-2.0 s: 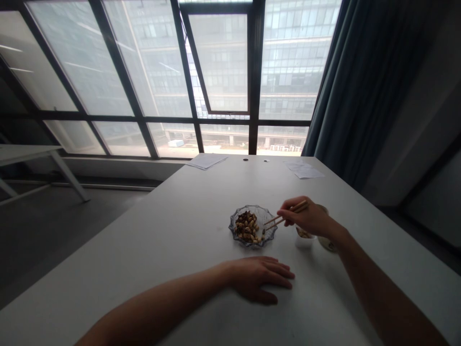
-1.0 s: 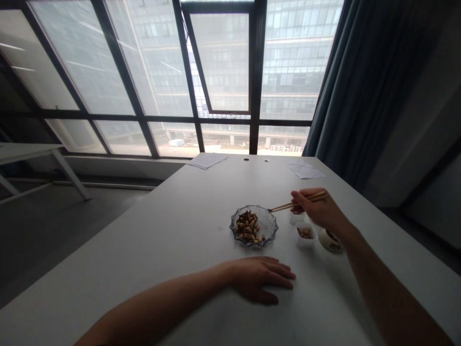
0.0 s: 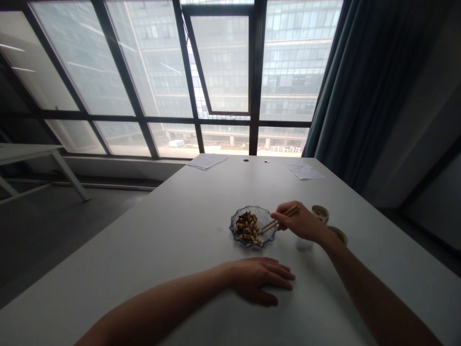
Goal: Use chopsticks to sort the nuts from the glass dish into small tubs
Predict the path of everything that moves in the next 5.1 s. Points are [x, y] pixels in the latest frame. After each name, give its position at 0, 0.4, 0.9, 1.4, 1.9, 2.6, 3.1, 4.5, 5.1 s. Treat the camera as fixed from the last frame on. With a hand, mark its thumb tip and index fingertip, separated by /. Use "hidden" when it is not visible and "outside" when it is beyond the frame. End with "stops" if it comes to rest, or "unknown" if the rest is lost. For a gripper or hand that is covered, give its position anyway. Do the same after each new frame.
pair of wooden chopsticks: [279, 220] [278, 221] [283, 216] [316, 196] [279, 219] [289, 211] [342, 194] [274, 219] [274, 221]
small tan nut: hidden hidden hidden hidden hidden [265, 219] [322, 203] hidden hidden
right hand: [269, 215]/[278, 223] [265, 214]/[275, 223] [273, 206]/[281, 218] [305, 189]/[311, 199] [269, 218]/[274, 224] [279, 208]/[286, 216] [329, 184]/[333, 196] [266, 213]/[275, 225] [262, 221]/[269, 228]

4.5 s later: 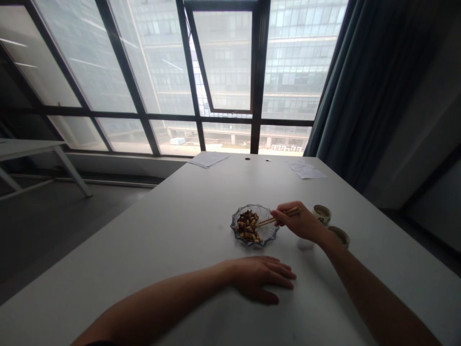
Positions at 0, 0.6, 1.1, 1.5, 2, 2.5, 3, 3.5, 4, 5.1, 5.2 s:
pair of wooden chopsticks: [278, 218] [277, 220] [278, 220] [280, 218] [280, 218] [281, 218] [281, 218] [280, 219] [280, 219] [349, 193] [349, 194]
right hand: [270, 212]/[278, 224] [265, 220]/[272, 227] [265, 216]/[275, 226] [269, 213]/[279, 222] [269, 212]/[278, 222] [271, 212]/[281, 223] [273, 211]/[282, 222] [269, 216]/[275, 223] [271, 212]/[280, 223] [335, 187]/[339, 195] [335, 187]/[339, 195]

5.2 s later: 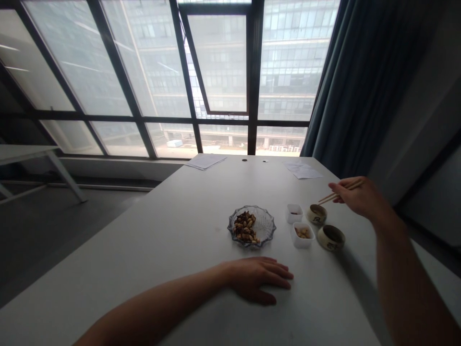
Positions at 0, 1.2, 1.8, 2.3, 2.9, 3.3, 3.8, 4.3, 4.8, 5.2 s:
pair of wooden chopsticks: [341, 192] [275, 218] [328, 206] [295, 211] [273, 223] [273, 223] [273, 222] [333, 195] [320, 192] [275, 216]
right hand: [327, 186]/[332, 194] [264, 214]/[270, 224] [314, 200]/[320, 210] [284, 207]/[288, 217] [261, 223]/[271, 231] [260, 223]/[268, 229] [261, 219]/[270, 228] [320, 186]/[324, 196] [308, 184]/[311, 193] [266, 215]/[271, 221]

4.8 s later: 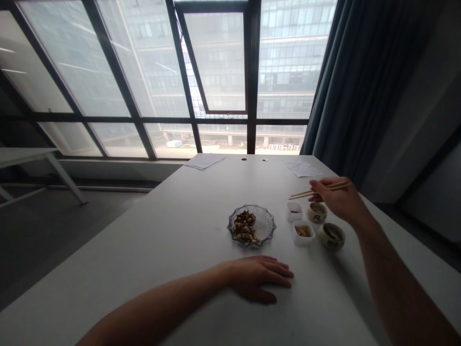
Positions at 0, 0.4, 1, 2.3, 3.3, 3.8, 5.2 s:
pair of wooden chopsticks: [319, 190] [274, 216] [282, 212] [271, 215] [272, 216] [271, 215] [291, 229]
right hand: [307, 183]/[310, 191] [265, 214]/[270, 220] [271, 207]/[280, 219] [261, 210]/[267, 220] [262, 214]/[268, 220] [261, 212]/[268, 220] [288, 217]/[285, 225]

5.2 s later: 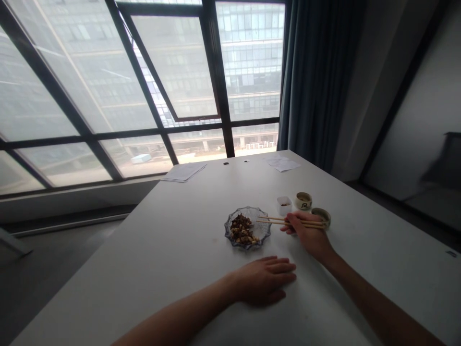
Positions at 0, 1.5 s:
pair of wooden chopsticks: [291, 222] [349, 213]
left hand: [286, 300]/[299, 281] [261, 314]/[280, 297]
right hand: [287, 211]/[284, 220] [340, 198]/[338, 207]

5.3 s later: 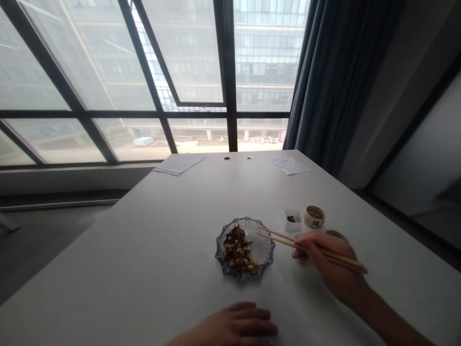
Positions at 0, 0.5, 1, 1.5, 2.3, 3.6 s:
pair of wooden chopsticks: [310, 249] [282, 255] [343, 241] [294, 256] [299, 262] [345, 286]
right hand: [300, 238]/[297, 252] [278, 246]/[278, 266] [335, 231]/[330, 234] [289, 248]/[286, 257] [297, 252]/[290, 255] [345, 274]/[335, 274]

